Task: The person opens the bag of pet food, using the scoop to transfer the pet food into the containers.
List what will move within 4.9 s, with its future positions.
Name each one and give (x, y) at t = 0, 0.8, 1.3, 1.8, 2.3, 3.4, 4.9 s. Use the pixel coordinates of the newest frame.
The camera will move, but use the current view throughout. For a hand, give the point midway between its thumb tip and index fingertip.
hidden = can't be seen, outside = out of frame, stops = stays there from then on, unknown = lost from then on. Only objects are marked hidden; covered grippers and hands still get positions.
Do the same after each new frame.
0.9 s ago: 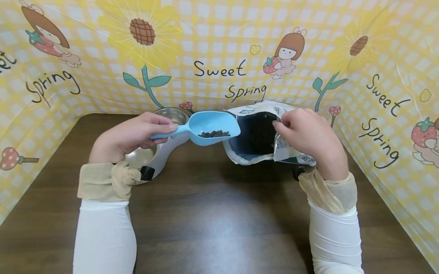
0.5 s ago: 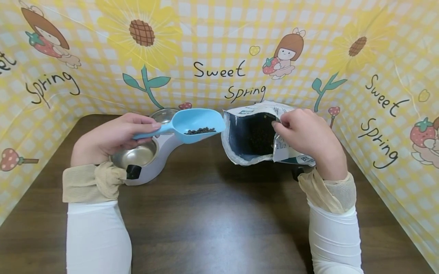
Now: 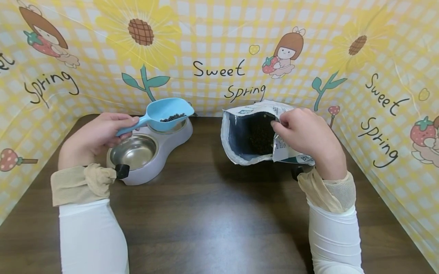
light blue plastic scoop: (164, 115) (157, 115) (158, 116) (158, 112) (159, 111) (156, 103) (198, 136)
left hand: (133, 125) (135, 122) (137, 122) (137, 121) (135, 123) (133, 117) (156, 143)

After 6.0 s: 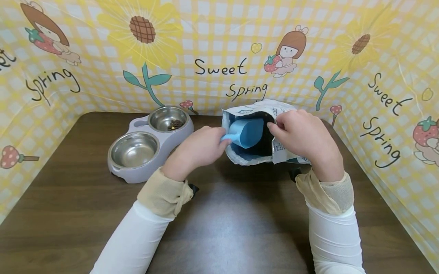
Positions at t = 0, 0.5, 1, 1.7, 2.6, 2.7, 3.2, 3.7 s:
light blue plastic scoop: (244, 133) (247, 136) (249, 138) (249, 140) (252, 142) (252, 141) (247, 134) (242, 131)
left hand: (219, 144) (223, 144) (223, 147) (226, 149) (222, 148) (220, 147) (211, 140) (199, 136)

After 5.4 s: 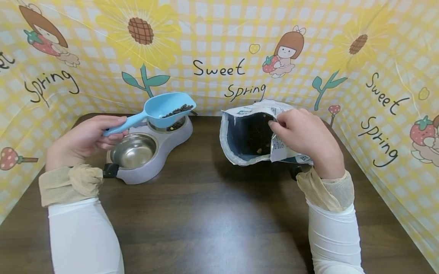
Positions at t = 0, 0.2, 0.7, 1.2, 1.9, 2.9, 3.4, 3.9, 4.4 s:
light blue plastic scoop: (164, 110) (157, 107) (156, 108) (153, 112) (156, 113) (153, 107) stops
left hand: (120, 126) (118, 126) (123, 126) (126, 128) (130, 127) (126, 120) stops

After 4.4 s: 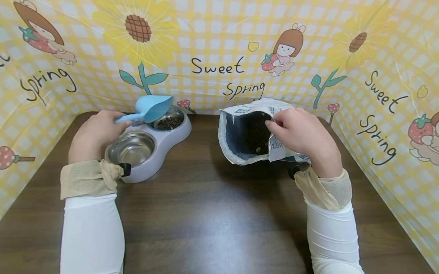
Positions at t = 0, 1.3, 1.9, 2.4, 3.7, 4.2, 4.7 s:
light blue plastic scoop: (150, 108) (185, 124) (231, 131) (239, 129) (245, 135) (247, 141) (245, 140)
left hand: (125, 119) (140, 129) (193, 137) (211, 136) (228, 148) (226, 150) (220, 146)

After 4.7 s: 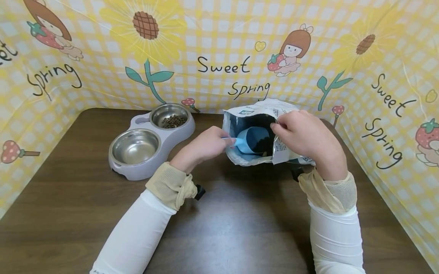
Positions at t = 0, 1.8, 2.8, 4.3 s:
light blue plastic scoop: (250, 140) (246, 136) (239, 136) (190, 115)
left hand: (224, 145) (212, 138) (198, 135) (143, 123)

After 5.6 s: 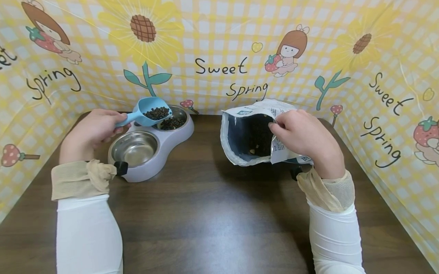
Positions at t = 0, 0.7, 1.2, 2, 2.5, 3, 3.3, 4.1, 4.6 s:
light blue plastic scoop: (150, 112) (151, 112) (154, 113) (153, 110) (151, 108) (151, 106) (154, 106) (155, 103) (156, 101)
left hand: (122, 119) (127, 123) (130, 121) (131, 119) (129, 117) stops

